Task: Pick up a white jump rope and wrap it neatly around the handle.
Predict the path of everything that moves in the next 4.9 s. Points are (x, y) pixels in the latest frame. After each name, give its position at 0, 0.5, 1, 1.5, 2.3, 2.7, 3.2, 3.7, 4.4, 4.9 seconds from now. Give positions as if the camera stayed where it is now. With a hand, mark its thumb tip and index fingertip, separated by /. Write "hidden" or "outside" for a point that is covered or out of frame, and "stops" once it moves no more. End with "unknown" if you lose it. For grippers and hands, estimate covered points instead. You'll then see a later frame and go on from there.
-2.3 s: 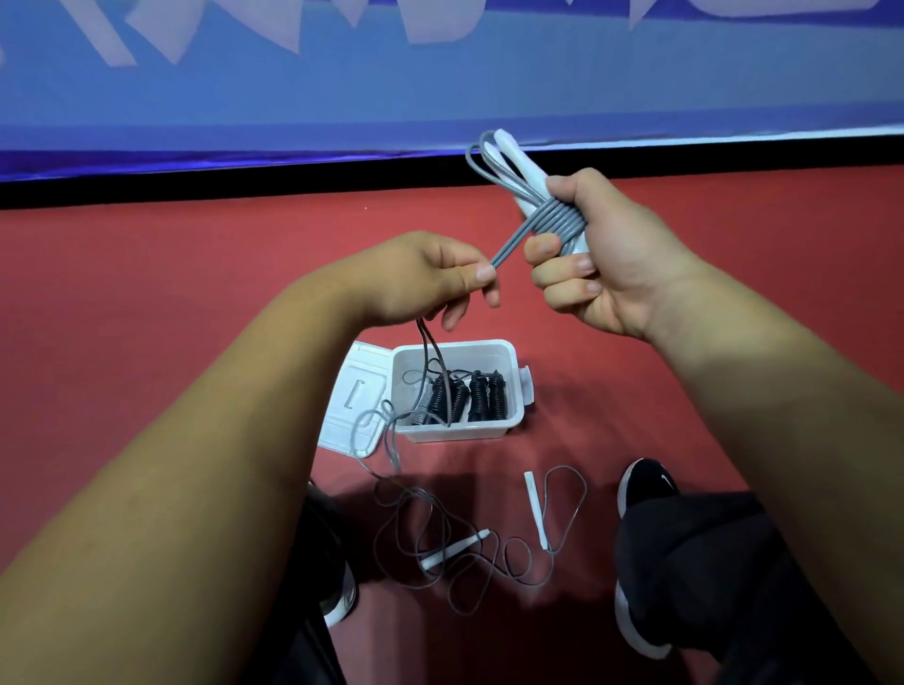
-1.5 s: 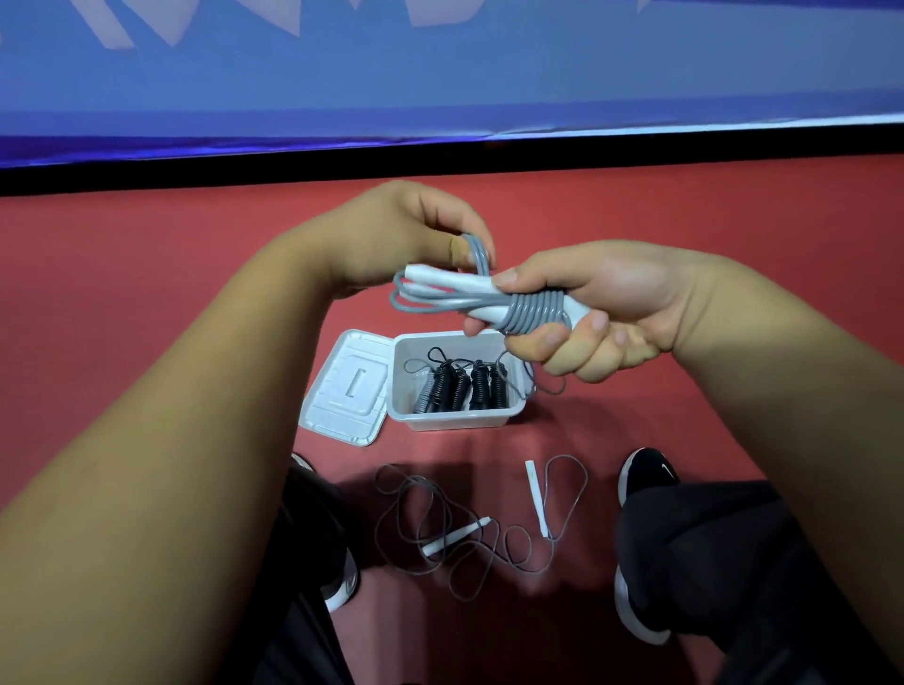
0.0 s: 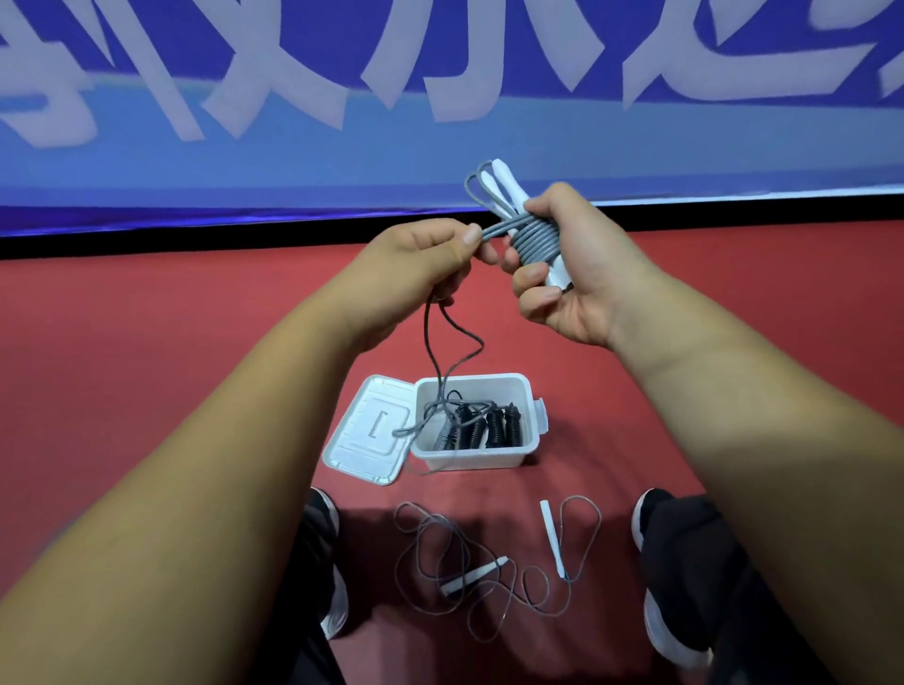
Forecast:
gray jump rope with white handles: (530, 230) (482, 257) (458, 379) (481, 353) (461, 281) (465, 299) (477, 309) (482, 317) stops
left hand: (476, 238)/(487, 263) (457, 307)/(446, 326) (442, 322)/(454, 314) (423, 331)/(441, 322) (420, 301)/(427, 292) (420, 238)/(416, 284) (430, 265)/(444, 249) (436, 278)/(450, 279) stops
right hand: (523, 213)/(511, 239) (464, 245)/(470, 267) (440, 375)/(429, 408) (460, 361)/(469, 368) (441, 243)/(441, 281) (446, 256)/(442, 296) (450, 268)/(451, 311) (460, 268)/(461, 320) (460, 277)/(457, 317) (458, 282)/(458, 321)

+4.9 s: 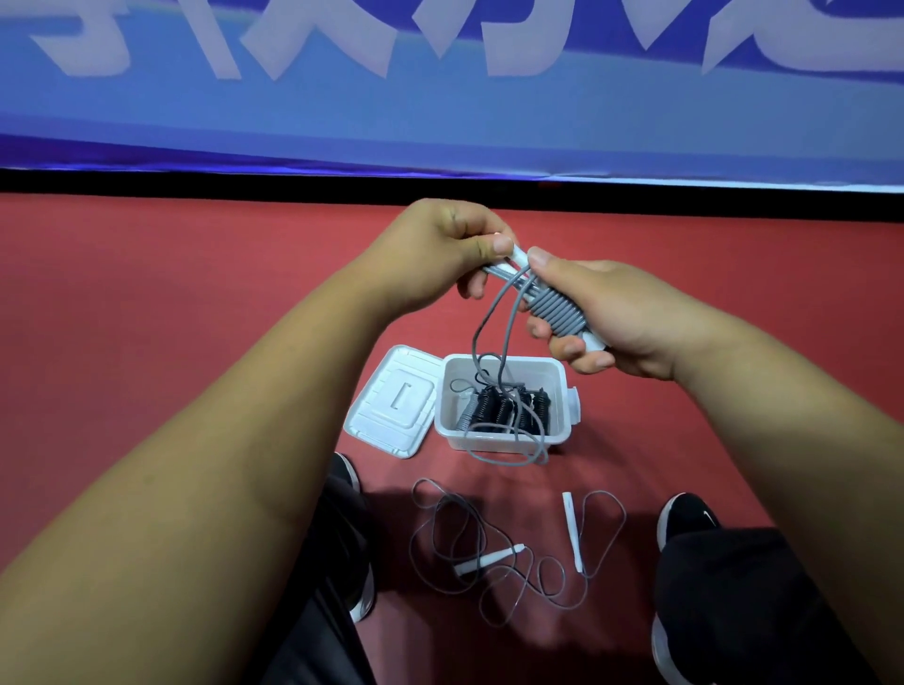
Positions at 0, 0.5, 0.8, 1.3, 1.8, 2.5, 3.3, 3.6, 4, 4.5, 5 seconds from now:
gray jump rope with white handles: (547, 301) (562, 272) (573, 267) (565, 291) (538, 375) (563, 283) (582, 263) (579, 264) (570, 265) (552, 340) (542, 333)
left hand: (499, 242)/(509, 255) (531, 263)/(529, 309) (539, 283)/(536, 323) (520, 304)/(529, 324) (527, 312)/(540, 297) (510, 274)/(508, 291) (529, 236)/(533, 281) (524, 275)/(530, 272) (511, 291)/(521, 276) (500, 284)/(521, 276) (511, 293)/(520, 274)
right hand: (527, 256)/(519, 300) (549, 220)/(545, 273) (557, 231)/(550, 268) (543, 252)/(544, 306) (506, 356)/(508, 389) (540, 295)/(539, 293) (572, 215)/(552, 258) (574, 226)/(553, 261) (559, 218)/(552, 261) (525, 310)/(499, 366) (530, 288)/(523, 339)

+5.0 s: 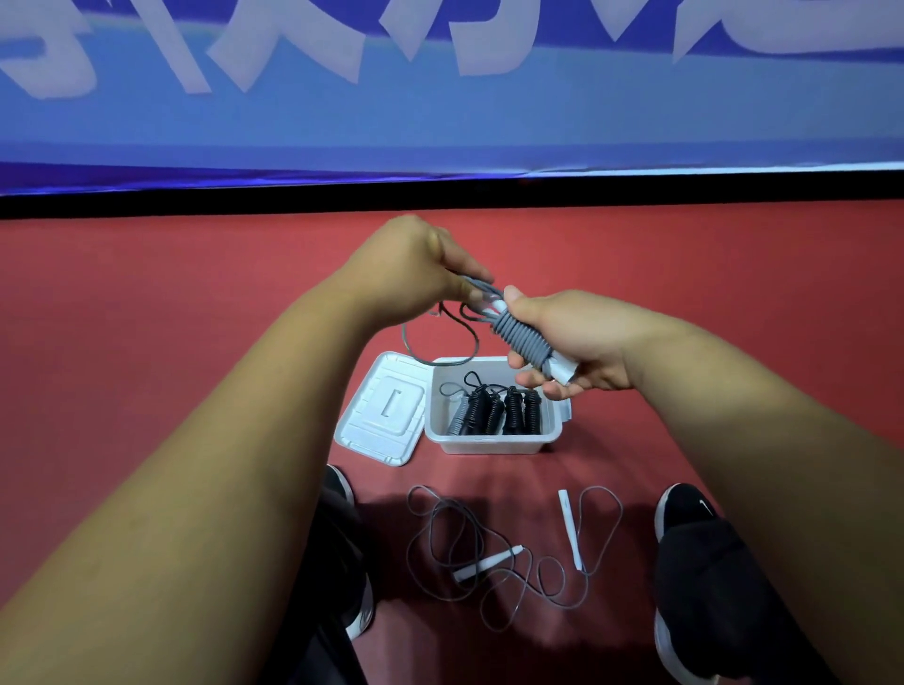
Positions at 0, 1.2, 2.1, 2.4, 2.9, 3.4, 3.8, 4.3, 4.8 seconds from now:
gray jump rope with white handles: (518, 335) (600, 270) (554, 275) (555, 277) (576, 260) (623, 269) (648, 261) (655, 260) (608, 277)
left hand: (483, 296)/(492, 276) (511, 344)/(470, 361) (515, 300)/(508, 309) (504, 266)/(522, 297) (479, 339)/(475, 345) (472, 215)/(494, 216) (466, 355)/(477, 337) (506, 333)/(477, 311) (513, 302)/(496, 311)
right hand: (502, 290)/(501, 341) (600, 221)/(587, 263) (537, 243)/(543, 278) (541, 240)/(542, 273) (566, 207)/(556, 245) (618, 219)/(604, 262) (652, 212)/(631, 249) (663, 214)/(639, 247) (599, 220)/(591, 258)

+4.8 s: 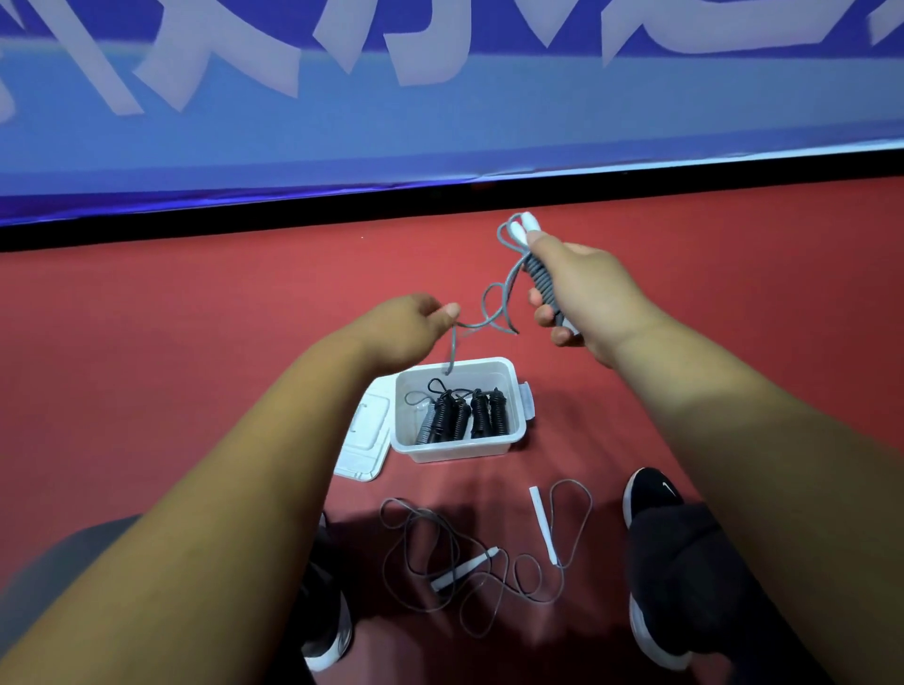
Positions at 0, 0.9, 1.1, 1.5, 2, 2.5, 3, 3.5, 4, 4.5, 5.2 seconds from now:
gray jump rope with white handles: (542, 277) (521, 293) (515, 304) (507, 361) (522, 330) (492, 317) (504, 298) (471, 362) (491, 368) (479, 335) (502, 310)
left hand: (456, 308)/(442, 318) (482, 314)/(487, 311) (478, 327)/(475, 318) (468, 321)/(471, 313) (459, 314)/(476, 298) (440, 320)/(428, 333) (425, 307)/(447, 292) (396, 340)/(411, 344) (420, 309)/(439, 289) (441, 365)/(432, 353) (432, 296)/(450, 301)
right hand: (526, 223)/(524, 260) (495, 251)/(497, 295) (488, 271)/(487, 317) (465, 339)/(447, 394) (500, 284)/(493, 320) (458, 268)/(464, 300) (475, 240)/(468, 290) (424, 332)/(430, 386) (444, 329)/(449, 365) (442, 272)/(440, 309) (478, 248)/(467, 292)

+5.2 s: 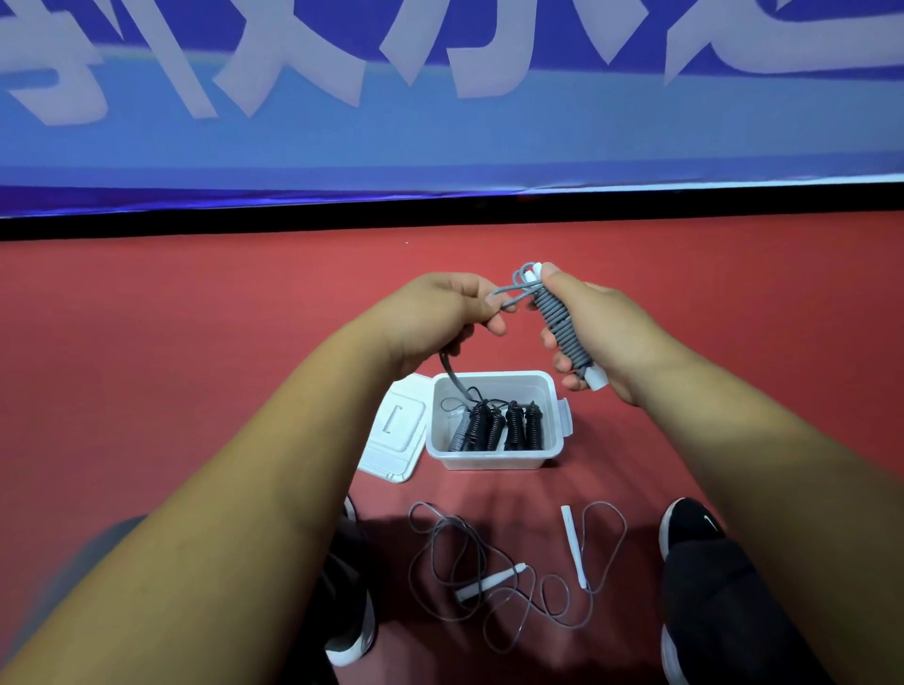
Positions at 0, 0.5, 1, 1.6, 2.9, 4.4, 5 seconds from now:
gray jump rope with white handles: (561, 326) (547, 363) (547, 402) (539, 355) (543, 328) (499, 369) (521, 362)
left hand: (492, 307)/(509, 313) (482, 369)/(489, 362) (483, 343)/(501, 334) (492, 336)/(499, 311) (493, 260)/(497, 286) (433, 276)/(443, 264) (491, 288)/(508, 293)
right hand: (543, 263)/(525, 305) (505, 317)/(501, 375) (487, 365)/(504, 441) (517, 288)/(501, 339) (531, 256)/(516, 302) (488, 301)/(474, 352) (501, 299)/(491, 355)

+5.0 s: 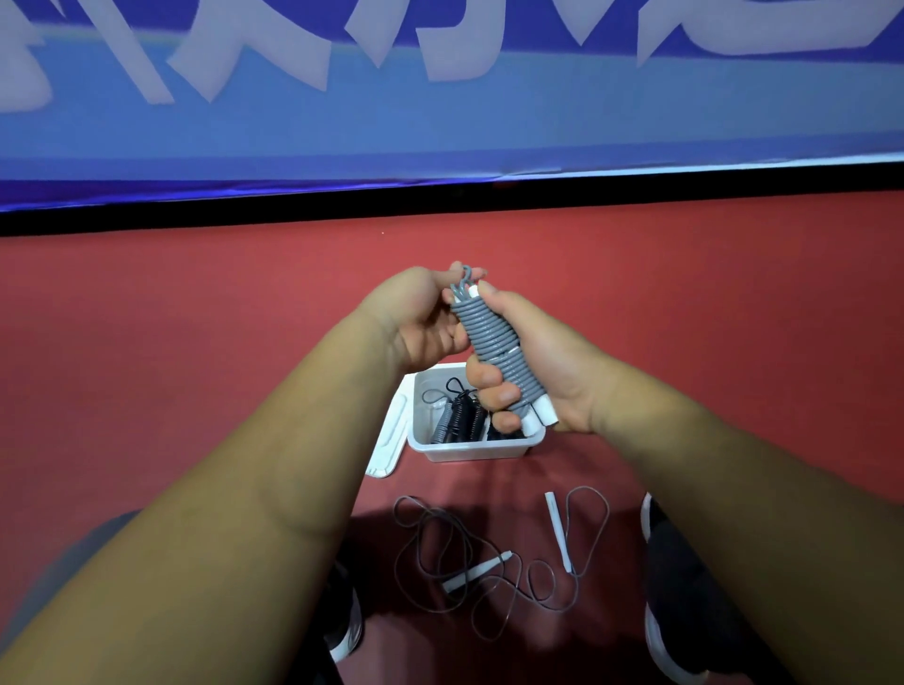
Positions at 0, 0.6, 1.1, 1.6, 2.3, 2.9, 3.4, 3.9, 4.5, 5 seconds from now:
gray jump rope with white handles: (499, 350) (505, 391) (511, 362) (509, 366) (513, 354) (528, 351) (518, 348) (521, 321) stops
left hand: (466, 275)/(484, 281) (493, 302)/(495, 311) (470, 296)/(476, 299) (477, 307)/(479, 307) (480, 305)/(476, 295) (495, 301)/(495, 280) (479, 299)/(481, 286) (485, 315)/(473, 329) (480, 281)/(488, 309) (480, 297)/(487, 302)
right hand: (475, 286)/(466, 344) (452, 340)/(452, 383) (488, 302)/(476, 319) (495, 296)/(476, 324) (501, 281)/(480, 316) (513, 275)/(498, 317) (490, 294)/(478, 302) (499, 323)/(513, 304) (500, 317)/(494, 272) (497, 313)/(500, 285)

